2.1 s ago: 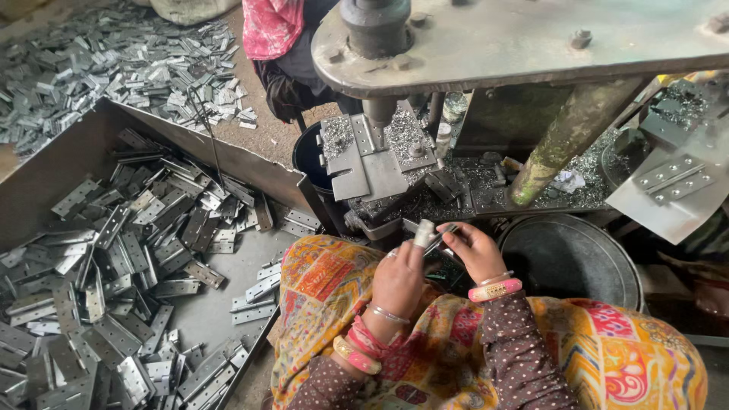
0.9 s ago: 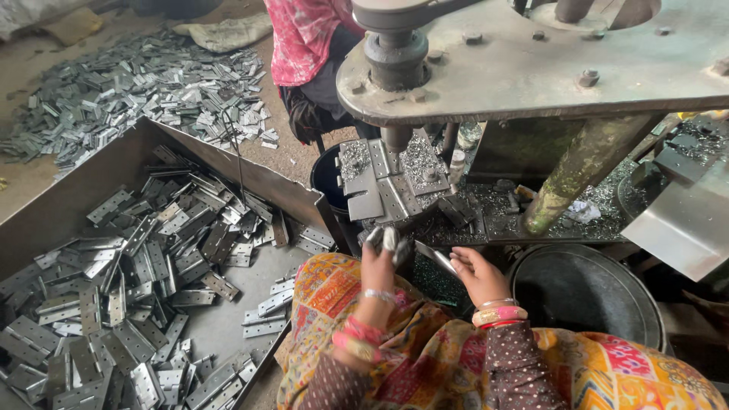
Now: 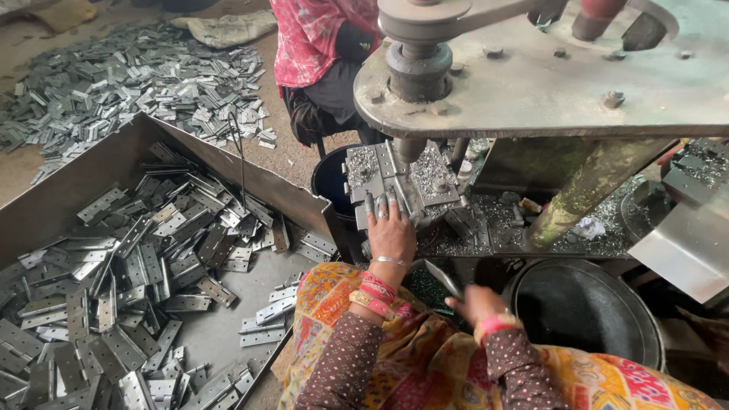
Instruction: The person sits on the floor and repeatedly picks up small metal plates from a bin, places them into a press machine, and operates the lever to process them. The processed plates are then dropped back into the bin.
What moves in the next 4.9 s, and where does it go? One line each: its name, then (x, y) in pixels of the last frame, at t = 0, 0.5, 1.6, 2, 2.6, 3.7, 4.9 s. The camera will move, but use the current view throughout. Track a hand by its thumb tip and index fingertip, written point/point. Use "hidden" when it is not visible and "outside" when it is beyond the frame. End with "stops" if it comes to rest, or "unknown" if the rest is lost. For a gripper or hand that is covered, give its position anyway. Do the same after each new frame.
steel hinge plate with holes: (396, 198) (399, 192) (399, 172) (401, 170) (397, 168) (395, 205) (397, 198)
left hand: (409, 220)/(398, 210) (407, 210)/(400, 207) (406, 196)/(400, 202) (404, 192)/(399, 198) (400, 191)/(397, 195) (391, 219)/(382, 207) (415, 217)/(400, 213)
right hand: (448, 301)/(464, 302) (454, 297)/(471, 290) (457, 296)/(475, 292) (455, 301)/(473, 296) (453, 305)/(471, 302) (467, 265)/(478, 262) (450, 293)/(467, 286)

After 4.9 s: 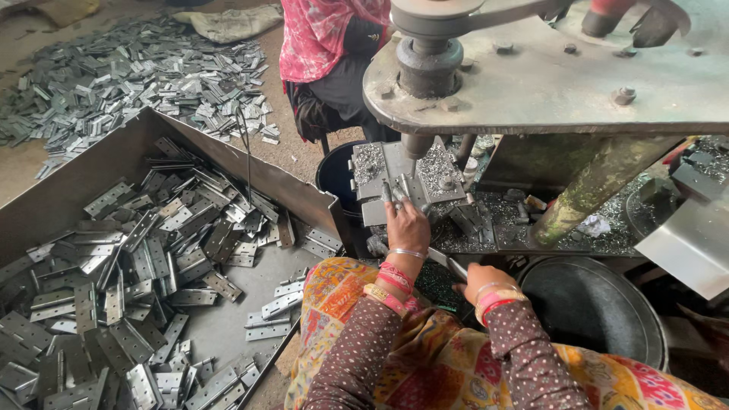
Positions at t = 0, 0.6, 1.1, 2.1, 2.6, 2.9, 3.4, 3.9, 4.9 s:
metal press lever handle: (449, 263) (451, 264) (453, 275) (459, 288) (463, 276) (466, 272) (464, 269) (455, 274) (449, 278)
steel hinge plate with holes: (406, 191) (406, 183) (408, 178) (402, 167) (398, 160) stops
steel hinge plate with holes: (281, 304) (281, 304) (281, 304) (281, 304) (281, 304) (286, 301) (282, 303) (352, 194) (405, 196)
left hand: (423, 211)/(408, 207) (423, 196)/(407, 192) (419, 197)/(412, 200) (415, 203)/(412, 206) (271, 308)/(269, 291) (276, 320)/(278, 301) (279, 316)/(283, 308) (358, 204)/(346, 194) (419, 214)/(404, 205)
right hand: (458, 288)/(475, 280) (459, 289)/(476, 283) (461, 297)/(478, 293) (462, 307)/(478, 303) (471, 290)/(483, 284) (475, 287)/(488, 283) (472, 285)/(482, 276) (464, 289)/(474, 279) (451, 298)/(470, 295)

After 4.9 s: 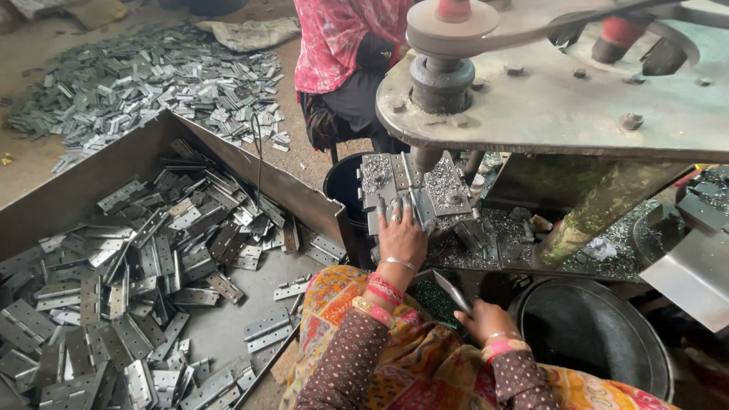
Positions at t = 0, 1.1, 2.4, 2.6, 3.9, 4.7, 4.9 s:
steel hinge plate with holes: (412, 208) (412, 196) (408, 174) (409, 179) (416, 214) (415, 205) (411, 200)
left hand: (425, 227)/(411, 218) (423, 214)/(415, 211) (417, 199)/(410, 203) (419, 202)/(410, 206) (424, 244)/(408, 218) (423, 225)/(412, 223) (422, 221)/(415, 221)
right hand: (454, 312)/(473, 311) (458, 320)/(474, 317) (461, 321)/(477, 319) (464, 306)/(481, 300) (462, 290)/(472, 281) (457, 307)/(474, 298) (454, 310)/(470, 306)

